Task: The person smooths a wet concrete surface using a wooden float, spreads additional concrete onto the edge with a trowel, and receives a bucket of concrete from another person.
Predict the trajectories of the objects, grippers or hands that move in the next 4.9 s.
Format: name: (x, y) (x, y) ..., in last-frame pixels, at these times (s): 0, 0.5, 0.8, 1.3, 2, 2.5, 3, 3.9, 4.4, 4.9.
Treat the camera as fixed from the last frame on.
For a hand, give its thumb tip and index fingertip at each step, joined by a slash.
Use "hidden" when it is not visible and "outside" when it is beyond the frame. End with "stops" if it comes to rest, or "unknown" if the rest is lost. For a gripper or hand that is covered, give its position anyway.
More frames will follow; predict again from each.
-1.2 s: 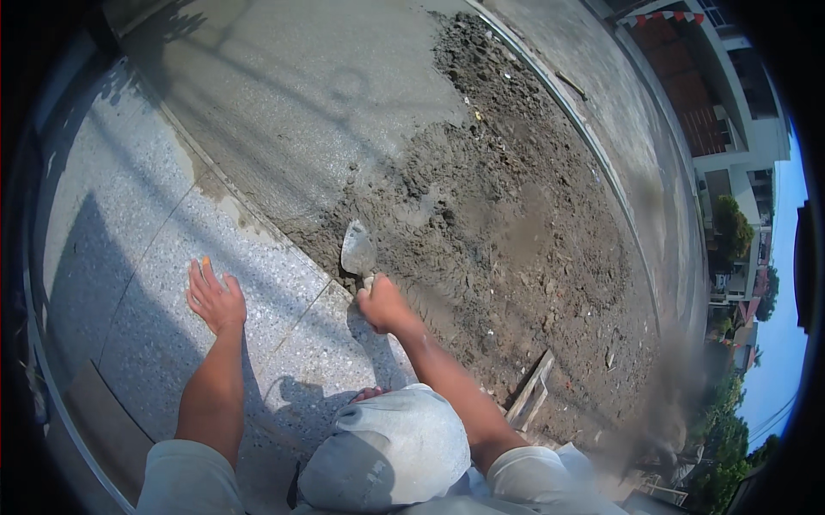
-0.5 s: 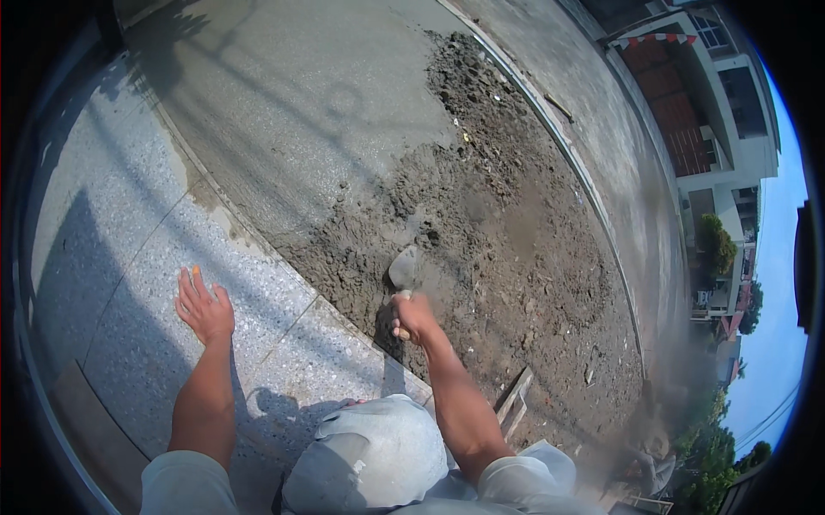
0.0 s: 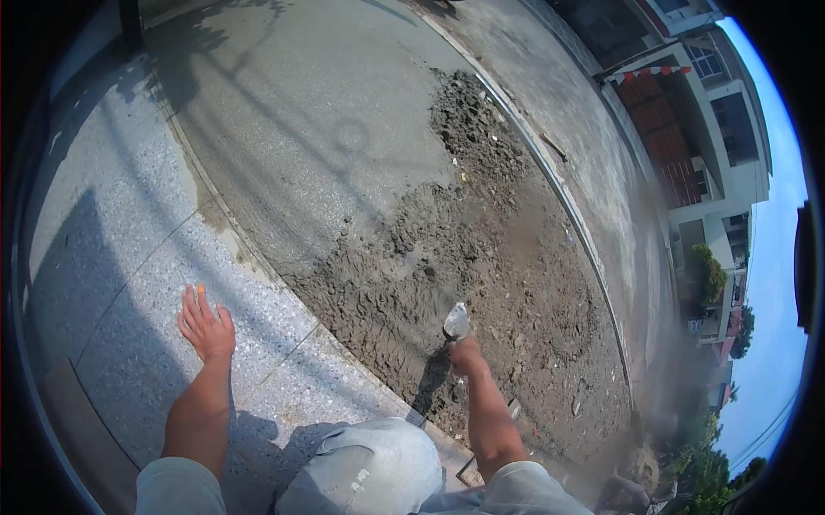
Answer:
metal pointed trowel: (456, 324) (357, 308) (453, 289) (334, 308) (307, 297) (338, 317) (345, 346) (426, 347) (419, 373) (363, 309)
right hand: (452, 339)/(458, 339) (376, 331)/(383, 330) (448, 304)/(450, 308) (357, 327)/(363, 322) (319, 323)/(323, 325) (348, 352)/(355, 349) (365, 374)/(374, 368) (414, 365)/(415, 368) (427, 403)/(437, 396) (366, 337)/(369, 346)

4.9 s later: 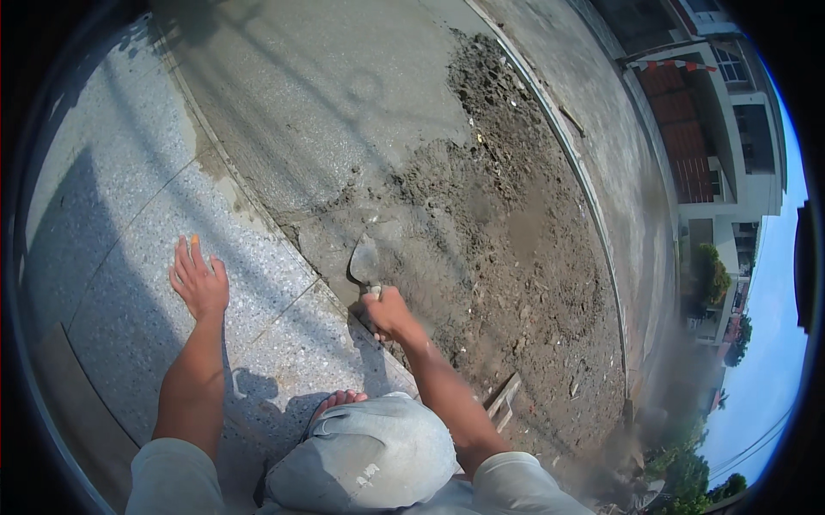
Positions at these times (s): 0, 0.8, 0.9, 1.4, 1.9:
metal pointed trowel: (366, 265) (370, 229) (347, 243) (303, 229) (357, 224)
right hand: (367, 295)/(370, 306) (374, 259)/(380, 268) (364, 269)/(372, 275) (314, 258)/(327, 264) (358, 248)/(364, 259)

